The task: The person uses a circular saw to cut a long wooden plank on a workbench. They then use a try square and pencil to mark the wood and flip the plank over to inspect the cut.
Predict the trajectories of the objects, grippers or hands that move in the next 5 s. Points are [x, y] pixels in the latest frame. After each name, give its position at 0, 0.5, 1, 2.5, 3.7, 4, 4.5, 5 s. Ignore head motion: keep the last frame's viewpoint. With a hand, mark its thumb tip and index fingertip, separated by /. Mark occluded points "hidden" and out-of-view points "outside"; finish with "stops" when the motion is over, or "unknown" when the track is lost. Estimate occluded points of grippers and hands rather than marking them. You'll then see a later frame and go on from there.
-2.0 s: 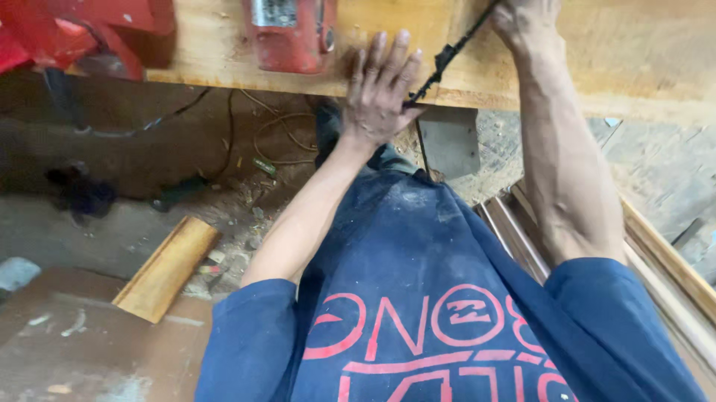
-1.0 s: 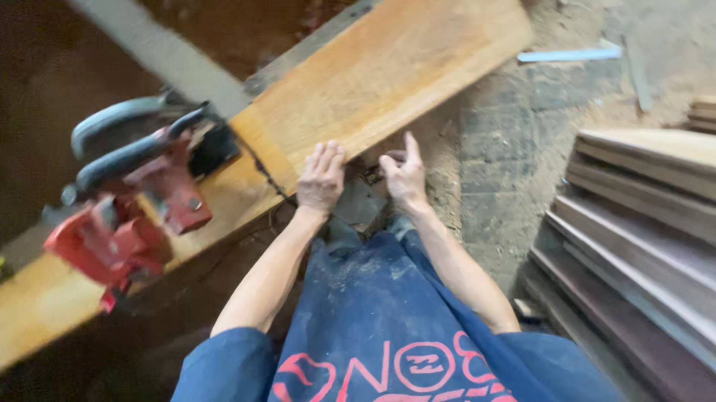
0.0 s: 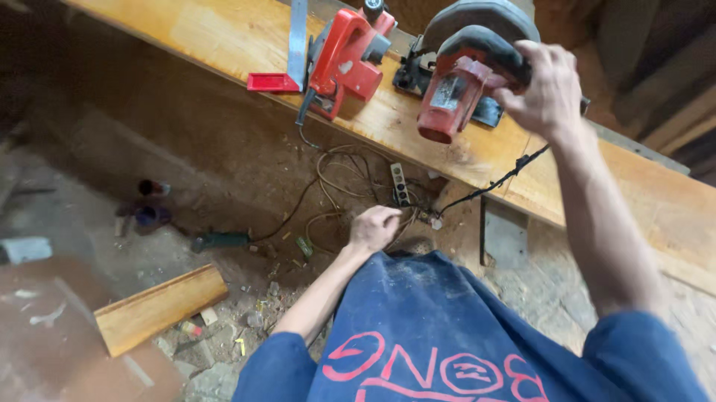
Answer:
red and grey circular saw: [470, 69] [448, 101] [407, 235] [195, 157] [209, 172] stops
dark pencil: hidden hidden hidden hidden [183, 230] [182, 223] [159, 236] [107, 265]
left hand: [394, 217]/[396, 214] [287, 269]/[286, 264] [307, 280]/[301, 276] [161, 225]/[165, 229] [163, 267]/[176, 252] [182, 269]/[196, 255] [167, 232]/[175, 234] [127, 241]/[135, 248]
right hand: [505, 92]/[525, 48] [456, 131]/[472, 107] [420, 266]/[423, 243] [192, 172]/[195, 158] [195, 238]/[193, 237] [185, 233]/[183, 229] [148, 229]/[147, 231] [102, 256]/[91, 254]

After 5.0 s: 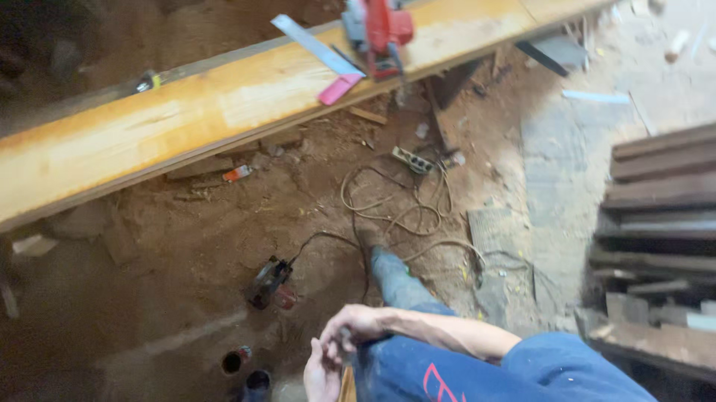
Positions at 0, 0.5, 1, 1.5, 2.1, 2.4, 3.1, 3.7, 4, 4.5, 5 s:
try square with red handle: [328, 65] [328, 65] [333, 77] [329, 82] [325, 89] [330, 127] [350, 297] [367, 261] [455, 210] [607, 137] [603, 110]
dark pencil: [345, 341] [358, 243] [342, 272] [342, 272] [317, 103] [312, 170] [265, 396] hidden hidden hidden hidden
left hand: [315, 336]/[327, 336] [338, 272]/[352, 277] [356, 281]/[357, 281] [355, 278]/[353, 280] [333, 128]/[329, 132] [329, 184]/[327, 188] [279, 390]/[280, 394] [403, 316]/[390, 300] [475, 260]/[474, 236] [611, 163]/[608, 145] [607, 120]/[605, 98]
right hand: [334, 334]/[322, 345] [369, 213]/[362, 203] [328, 64]/[335, 43] unknown

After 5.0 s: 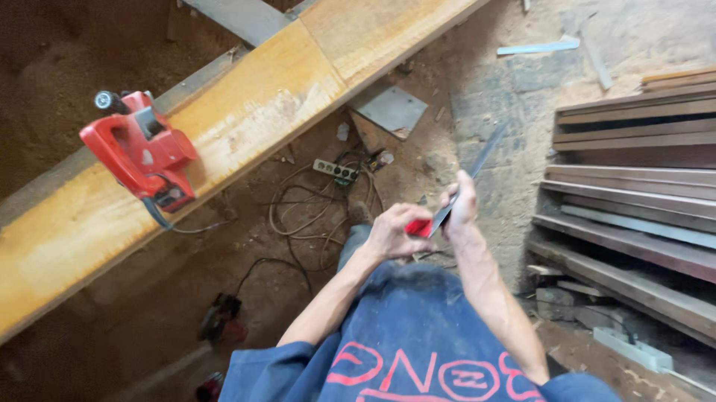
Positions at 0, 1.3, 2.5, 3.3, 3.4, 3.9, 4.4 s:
try square with red handle: [445, 207] [461, 32] [486, 130] [393, 146] [386, 142] [389, 137] [391, 137]
dark pencil: hidden hidden hidden hidden hidden [432, 189] [423, 165]
long wooden plank: [218, 134] [291, 40] [304, 91] [386, 107] stops
left hand: [431, 242]/[427, 215] [298, 112]/[305, 121] [341, 163]/[351, 170] [378, 157]/[378, 147] [371, 150]/[370, 139] [377, 144]/[374, 133] [380, 143]/[377, 133]
right hand: [465, 173]/[456, 189] [450, 15]/[451, 22] [508, 86]/[494, 97] [461, 180]/[440, 193] [454, 193]/[437, 202] [443, 179]/[425, 181] [428, 161]/[423, 161]

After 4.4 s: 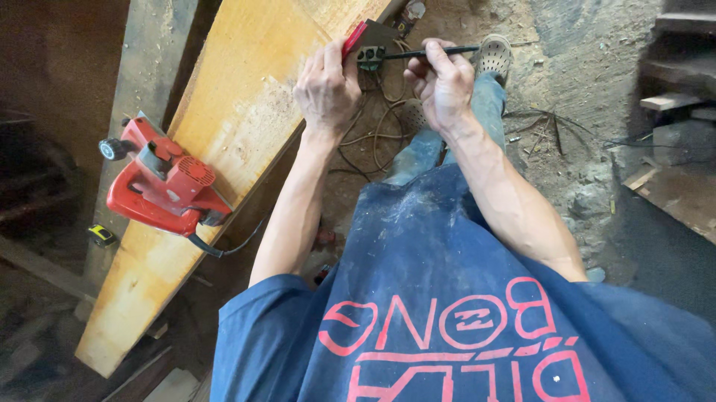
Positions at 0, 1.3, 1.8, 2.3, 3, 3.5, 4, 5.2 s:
try square with red handle: [366, 36] outside outside outside outside outside hidden outside
dark pencil: [431, 53] hidden [471, 67] [434, 68] [406, 67] [405, 65] [403, 58] [393, 61]
left hand: [354, 52]/[344, 40] outside outside outside outside outside unknown
right hand: [437, 44]/[431, 45] outside [462, 52]/[454, 69] [417, 108]/[420, 66] [411, 77]/[407, 65] [412, 73]/[409, 62] [408, 65]/[405, 59] [396, 63]/[391, 66]

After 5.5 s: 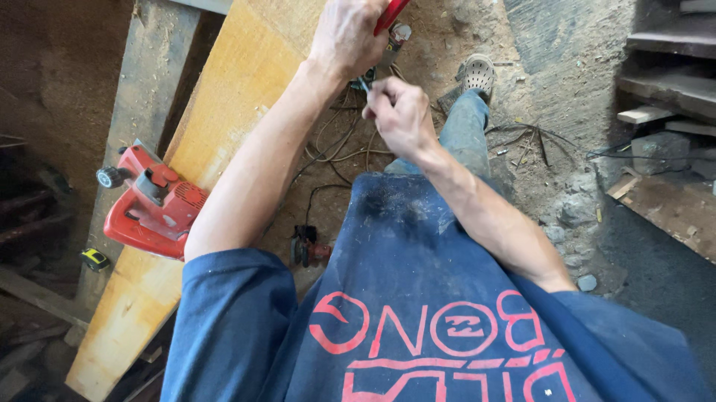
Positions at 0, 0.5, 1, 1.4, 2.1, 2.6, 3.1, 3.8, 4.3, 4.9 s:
try square with red handle: [390, 17] [392, 13] [393, 9] [385, 43] outside outside outside outside outside outside
dark pencil: [367, 89] [377, 89] [374, 91] [464, 94] outside outside outside outside outside outside
left hand: [379, 27]/[380, 12] [381, 30]/[380, 15] [380, 29]/[377, 15] [373, 5]/[371, 0] outside outside outside outside outside outside
right hand: [373, 93]/[368, 91] [382, 97]/[379, 85] [375, 100]/[371, 85] [435, 104]/[447, 83] outside outside outside outside outside outside

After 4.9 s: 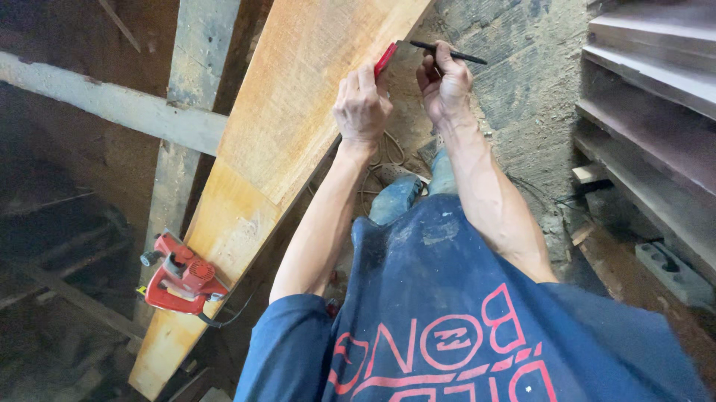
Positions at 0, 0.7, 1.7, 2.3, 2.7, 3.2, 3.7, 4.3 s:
try square with red handle: [388, 56] [387, 67] [374, 136] [375, 83] stops
dark pencil: [447, 53] [503, 71] [416, 40] [464, 59] [454, 69] [462, 87] [449, 94] [432, 84]
left hand: [381, 76]/[371, 63] [374, 92]/[370, 85] [366, 150]/[360, 145] [360, 102]/[356, 94] [366, 109]/[358, 96] [363, 102]/[356, 91] [370, 97]/[359, 87] [365, 98]/[356, 92]
right hand: [445, 43]/[438, 46] [494, 66]/[480, 77] [416, 65]/[419, 74] [452, 78]/[452, 84] [448, 64]/[449, 55] [454, 79]/[453, 72] [440, 88]/[437, 82] [435, 73]/[426, 76]

